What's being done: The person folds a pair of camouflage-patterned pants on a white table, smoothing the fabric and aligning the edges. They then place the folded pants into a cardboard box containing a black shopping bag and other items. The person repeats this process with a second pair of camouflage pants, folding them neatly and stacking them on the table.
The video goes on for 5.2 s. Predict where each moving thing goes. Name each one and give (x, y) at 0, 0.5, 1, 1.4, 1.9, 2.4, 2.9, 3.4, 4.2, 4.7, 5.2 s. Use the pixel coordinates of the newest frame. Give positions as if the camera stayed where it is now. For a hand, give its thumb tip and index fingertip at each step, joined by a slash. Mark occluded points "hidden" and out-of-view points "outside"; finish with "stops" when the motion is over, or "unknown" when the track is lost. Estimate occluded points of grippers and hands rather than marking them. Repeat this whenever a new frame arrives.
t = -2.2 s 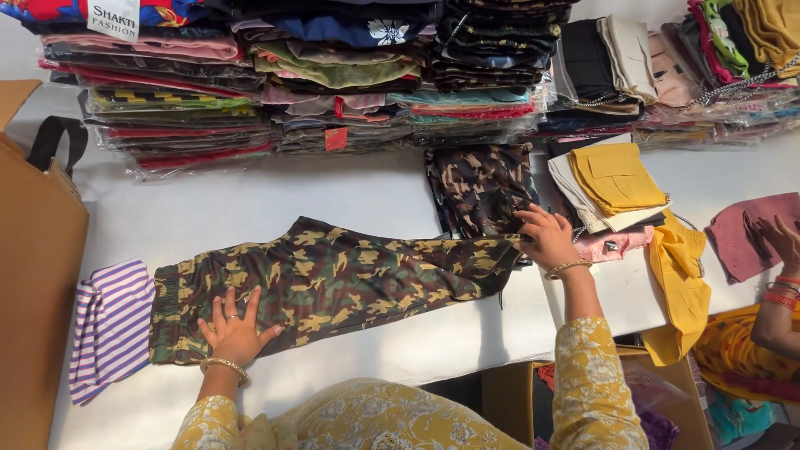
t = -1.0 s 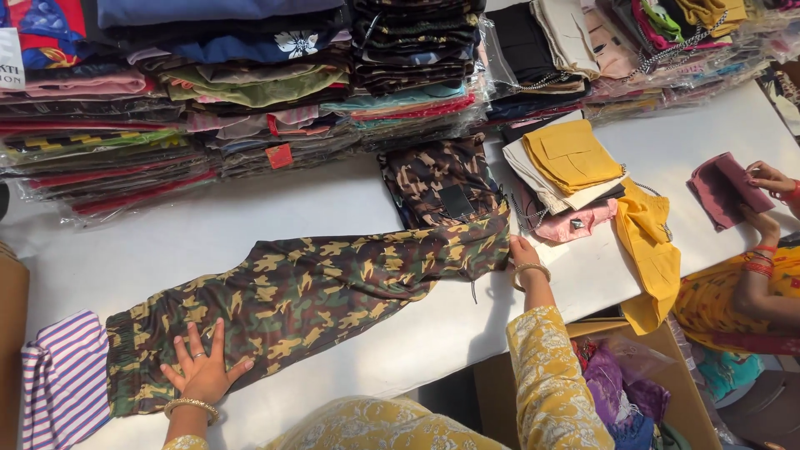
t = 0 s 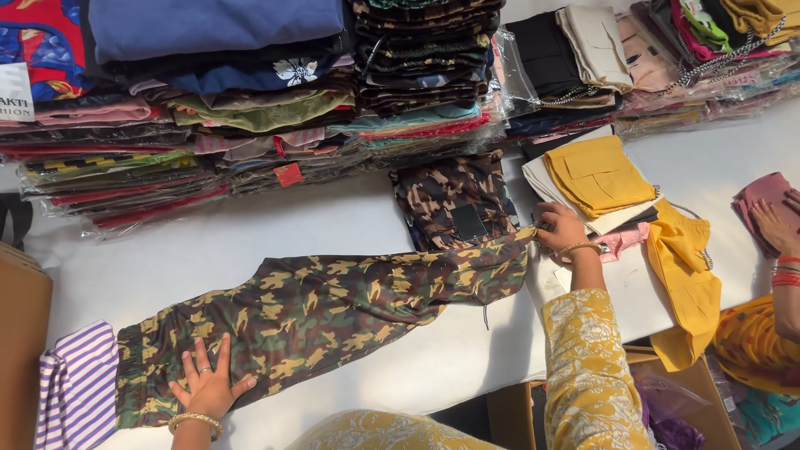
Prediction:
green camouflage pants: (322, 310) (339, 312) (264, 346) (248, 340) (260, 336) (252, 341) (300, 325) (301, 319) (269, 332) (273, 331) (217, 349)
left hand: (259, 381)/(228, 336) (261, 385)/(231, 339) (243, 352)/(251, 335) (237, 352)/(208, 327) (233, 366)/(211, 330) (264, 360)/(250, 317) (315, 362)/(314, 321) (291, 364)/(294, 341) (251, 354)/(248, 317) (257, 359)/(248, 320) (210, 334)/(199, 321)
right hand: (541, 231)/(538, 222) (579, 212)/(593, 206) (330, 294)/(330, 285) (365, 266)/(361, 264) (343, 327)/(339, 300) (341, 326)/(340, 299) (537, 261)/(526, 243) (485, 258)/(478, 252) (374, 306)/(380, 283) (401, 296)/(405, 288) (255, 367)/(247, 352)

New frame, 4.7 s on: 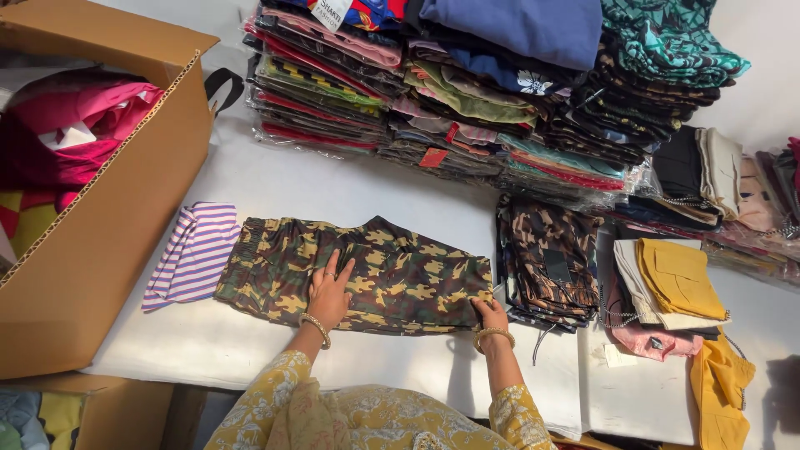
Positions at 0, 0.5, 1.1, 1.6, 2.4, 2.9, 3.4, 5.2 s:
green camouflage pants: (360, 278) (323, 270) (323, 271) (321, 273) (451, 326) (635, 250) (538, 252) (531, 244)
left hand: (346, 294)/(353, 259) (320, 256)/(309, 241) (265, 276)/(264, 233) (276, 281)/(257, 265) (395, 401)/(420, 367) (383, 353)/(393, 324) (345, 348)/(346, 328) unknown
right hand: (474, 298)/(477, 293) (356, 299)/(349, 284) (401, 330)/(395, 328) (394, 331)/(389, 329) (488, 325)/(480, 308) (655, 259)/(654, 247) (549, 285)/(547, 282) (553, 208)/(572, 207)

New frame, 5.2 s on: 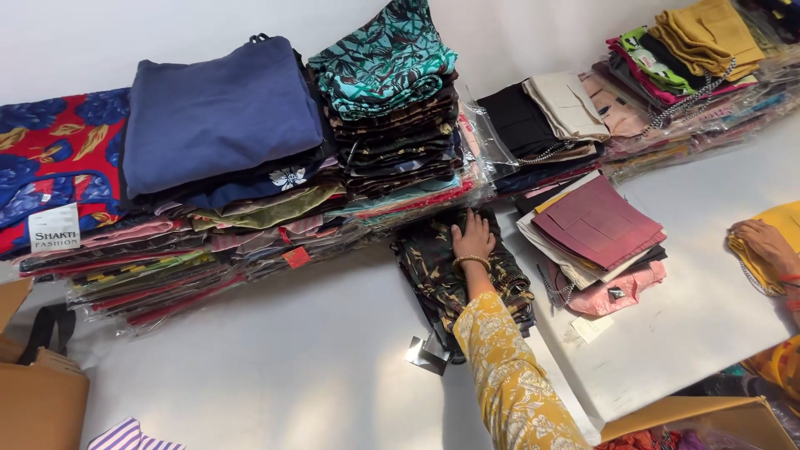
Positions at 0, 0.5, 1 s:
right hand: (456, 226)/(474, 213) (465, 258)/(483, 237) (458, 295)/(465, 277)

